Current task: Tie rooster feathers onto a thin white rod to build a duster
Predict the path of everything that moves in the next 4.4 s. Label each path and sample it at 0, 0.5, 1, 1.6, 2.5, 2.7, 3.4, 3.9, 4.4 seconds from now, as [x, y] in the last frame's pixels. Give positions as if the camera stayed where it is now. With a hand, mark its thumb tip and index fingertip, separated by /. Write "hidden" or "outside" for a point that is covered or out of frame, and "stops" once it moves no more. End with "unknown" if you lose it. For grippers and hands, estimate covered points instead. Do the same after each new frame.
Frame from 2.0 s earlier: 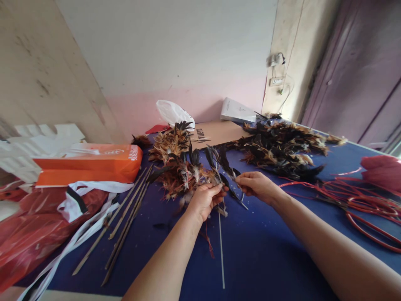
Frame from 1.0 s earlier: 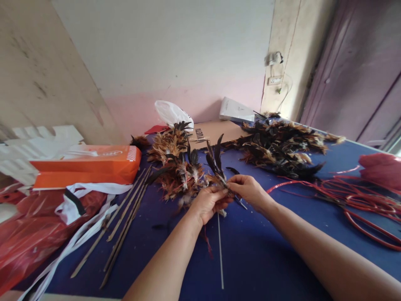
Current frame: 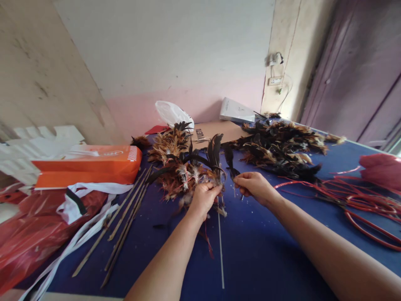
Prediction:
bunch of dark rooster feathers: [214, 166] [222, 167] [221, 167] [217, 168] [218, 171] [218, 171] [223, 167] [219, 169] [227, 171]
left hand: [224, 186]/[224, 191] [229, 190]/[231, 190] [229, 190]/[230, 194] [227, 188]/[229, 193] [228, 191]/[229, 192] [227, 192]/[229, 191] [231, 190]/[233, 192] [228, 189]/[229, 191] [232, 193]/[232, 196]
right hand: [234, 180]/[235, 185] [231, 181]/[231, 183] [236, 179]/[238, 185] [255, 187]/[254, 186] [234, 183]/[233, 185] [232, 188]/[230, 189] [229, 186]/[231, 190] [231, 180]/[236, 183] [232, 181]/[236, 184]

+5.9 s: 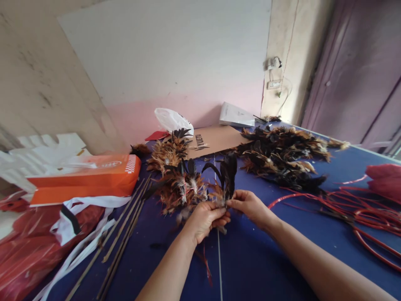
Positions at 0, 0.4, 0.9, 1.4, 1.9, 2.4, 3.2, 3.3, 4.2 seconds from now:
bunch of dark rooster feathers: [226, 182] [219, 179] [234, 181] [233, 180] [219, 171] [181, 164] [208, 169] [215, 170] [231, 183]
short piece of red string: [207, 269] [207, 269] [207, 269] [207, 269] [207, 269] [201, 255] [227, 211] [229, 209] [231, 205]
left hand: [227, 210]/[230, 210] [220, 201]/[222, 207] [224, 203]/[226, 213] [227, 207]/[229, 217] [216, 197]/[221, 205] [196, 184]/[199, 185] [216, 196]/[220, 202] [220, 200]/[225, 206] [231, 207]/[229, 218]
right hand: [226, 202]/[233, 205] [221, 207]/[222, 201] [225, 195]/[225, 198] [227, 199]/[226, 202] [225, 198]/[224, 198] [202, 267]/[210, 254] [232, 209]/[234, 212] [232, 210]/[235, 214] [236, 203]/[237, 209]

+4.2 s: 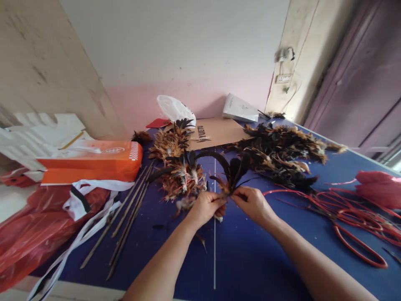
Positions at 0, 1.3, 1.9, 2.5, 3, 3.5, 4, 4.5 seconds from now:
bunch of dark rooster feathers: [231, 177] [212, 167] [221, 172] [221, 172] [223, 173] [229, 173] [263, 189] [248, 176]
short piece of red string: [228, 197] [235, 185] [232, 185] [238, 180] [234, 187] [235, 186] [231, 203] [233, 198]
left hand: [228, 199]/[226, 208] [214, 189]/[215, 190] [225, 196]/[227, 197] [223, 197]/[225, 199] [225, 196]/[226, 200] [230, 200]/[229, 207] [231, 212]/[234, 221] [228, 200]/[231, 208]
right hand: [233, 196]/[233, 201] [249, 178]/[247, 183] [228, 194]/[228, 199] [235, 187]/[237, 193] [233, 189]/[235, 193] [234, 190]/[233, 193] [234, 195]/[233, 200] unknown

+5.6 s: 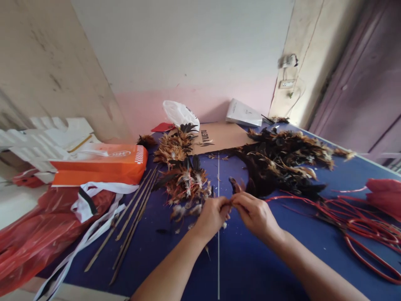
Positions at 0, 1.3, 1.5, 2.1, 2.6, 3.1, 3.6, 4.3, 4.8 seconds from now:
bunch of dark rooster feathers: [251, 184] [234, 176] [235, 178] [240, 184] [246, 182] [236, 188] [235, 190] [232, 189] [234, 192]
left hand: [229, 206]/[234, 210] [232, 199]/[231, 198] [232, 200]/[230, 199] [239, 209]/[240, 211] [240, 211]/[239, 211] [230, 200]/[232, 203] [234, 205]/[234, 206] [236, 206]/[233, 209] [233, 205]/[230, 208]
right hand: [236, 203]/[233, 208] [236, 199]/[235, 202] [235, 202]/[231, 206] [238, 204]/[234, 208] [242, 198]/[238, 201] [236, 204]/[232, 206] [234, 202]/[234, 205] [237, 199]/[231, 197] [234, 205]/[231, 205]

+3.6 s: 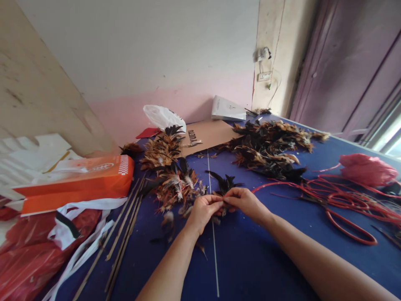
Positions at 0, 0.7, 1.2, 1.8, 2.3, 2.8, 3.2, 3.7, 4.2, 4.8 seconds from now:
bunch of dark rooster feathers: [224, 186] [221, 186] [224, 188] [223, 189] [222, 188] [221, 189] [227, 188] [229, 188] [232, 184] [227, 185]

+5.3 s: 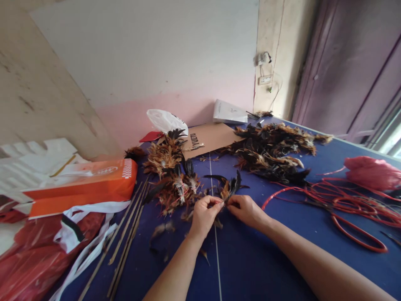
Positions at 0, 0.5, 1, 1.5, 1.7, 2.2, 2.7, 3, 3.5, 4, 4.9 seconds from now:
bunch of dark rooster feathers: [228, 189] [226, 189] [226, 189] [226, 182] [230, 182] [230, 182] [182, 175] stops
left hand: [222, 202]/[222, 203] [223, 200]/[220, 205] [224, 203]/[220, 205] [224, 208]/[223, 205] [226, 208]/[226, 205] [227, 207]/[226, 204] [192, 190]/[186, 185] [209, 198]/[213, 194] [227, 211]/[232, 211] [222, 208]/[228, 208] [205, 204]/[213, 200]
right hand: [231, 207]/[229, 210] [232, 207]/[232, 213] [232, 206]/[233, 211] [226, 202]/[228, 206] [226, 199]/[227, 202] [226, 198]/[226, 200] [226, 200]/[224, 200] [228, 200]/[226, 201] [231, 210]/[227, 215] [226, 210]/[225, 216] [227, 211]/[225, 216]

